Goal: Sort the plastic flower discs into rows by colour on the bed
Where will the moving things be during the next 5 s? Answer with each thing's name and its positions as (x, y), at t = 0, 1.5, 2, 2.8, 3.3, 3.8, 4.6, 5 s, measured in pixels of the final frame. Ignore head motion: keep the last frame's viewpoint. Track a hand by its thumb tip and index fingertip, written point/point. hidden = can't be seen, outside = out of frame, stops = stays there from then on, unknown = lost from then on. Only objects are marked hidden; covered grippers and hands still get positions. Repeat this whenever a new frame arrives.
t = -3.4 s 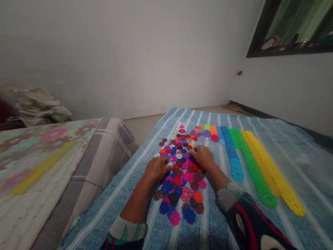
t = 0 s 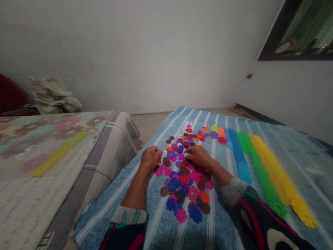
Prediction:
pale blue flower disc: hidden (194, 158) (190, 159) (190, 158) (190, 160) (203, 152) (206, 151) (205, 151)
pale blue flower disc: hidden (175, 152) (189, 159) (189, 158) (190, 160) hidden hidden hidden
left hand: (161, 152)/(160, 156) (177, 152)/(172, 155) (190, 160)/(187, 161) (189, 160)/(187, 162) (189, 161)/(190, 163) (175, 148)/(178, 149) (178, 147)/(178, 146) (179, 145)/(175, 146)
right hand: (187, 156)/(185, 154) (196, 156)/(198, 159) (192, 157)/(194, 159) (192, 156)/(194, 158) (191, 158)/(191, 156) (205, 150)/(204, 149) (208, 149)/(207, 149) (208, 149)/(207, 149)

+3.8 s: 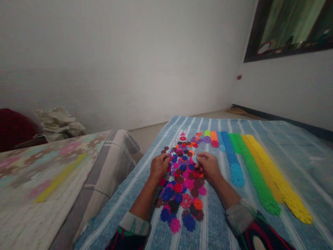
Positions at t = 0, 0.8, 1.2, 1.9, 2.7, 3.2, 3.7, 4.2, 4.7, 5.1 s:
pale blue flower disc: (195, 159) (199, 158) (199, 158) (199, 158) (192, 160) (198, 156) (222, 146) stops
left hand: (169, 158)/(172, 159) (173, 157)/(173, 156) (174, 155)/(170, 157) (171, 153)/(170, 155) (189, 160)/(189, 158) (188, 161)/(189, 157) (186, 161)/(189, 162) (187, 162)/(190, 163) stops
right hand: (196, 157)/(197, 156) (200, 155)/(200, 155) (200, 155)/(200, 155) (201, 155)/(201, 155) (193, 159)/(194, 158) (200, 156)/(197, 153) (227, 146)/(221, 144) (225, 146)/(219, 146) (227, 145)/(222, 143) (224, 147)/(227, 145)

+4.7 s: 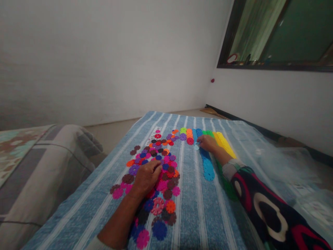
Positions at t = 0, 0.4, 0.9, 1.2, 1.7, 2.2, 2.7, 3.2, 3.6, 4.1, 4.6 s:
left hand: (161, 166)/(164, 165) (161, 166)/(164, 167) (161, 167)/(163, 169) (162, 167)/(163, 169) (162, 167)/(164, 169) (155, 164)/(157, 165) (143, 167)/(145, 168) (157, 176)/(161, 169) (147, 173)/(152, 172) (142, 167)/(147, 166) (143, 169)/(144, 169)
right hand: (201, 144)/(196, 142) (198, 146)/(200, 144) (199, 146)/(199, 145) (200, 146)/(196, 145) (196, 146)/(194, 147) (181, 160)/(180, 158) (176, 188)/(174, 186) (178, 190)/(173, 185) stops

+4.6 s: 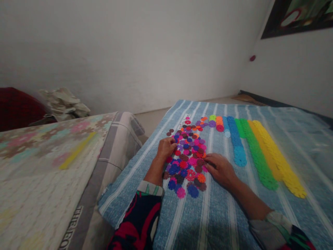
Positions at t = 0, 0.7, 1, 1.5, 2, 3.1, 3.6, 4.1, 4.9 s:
red flower disc: (191, 175) (191, 175) (191, 175) (191, 175) (191, 175) (191, 175) (202, 157) (211, 141) (219, 126)
left hand: (175, 144)/(176, 145) (195, 152)/(196, 146) (190, 153)/(193, 150) (183, 149)/(186, 149) (179, 148)/(181, 148) (180, 144)/(182, 146) (180, 143)/(181, 146) stops
right hand: (206, 164)/(202, 162) (204, 163)/(201, 160) (204, 163)/(201, 160) (205, 163)/(201, 161) (205, 164)/(201, 160) (199, 166)/(198, 163) (188, 176)/(189, 168) (213, 139)/(210, 141) (220, 124)/(220, 128)

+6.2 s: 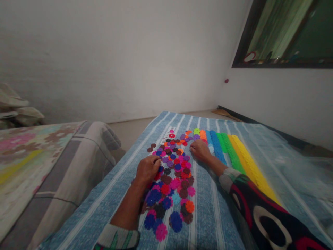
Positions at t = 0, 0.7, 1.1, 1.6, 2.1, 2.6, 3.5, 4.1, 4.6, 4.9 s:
orange flower disc: hidden (181, 152) (182, 152) (182, 151) (186, 150) (197, 161) (211, 150) (206, 136) stops
left hand: (160, 160)/(162, 162) (149, 156)/(151, 157) (149, 156)/(152, 158) (151, 157)/(153, 158) (156, 157)/(158, 157) (183, 179)/(186, 177) (196, 150)/(195, 153) (202, 142)/(200, 143) stops
right hand: (191, 148)/(191, 150) (184, 152)/(183, 154) (181, 151)/(182, 153) (184, 152)/(182, 153) (190, 150)/(189, 152) (199, 161)/(201, 163) (214, 149)/(213, 152) (211, 135)/(208, 136) stops

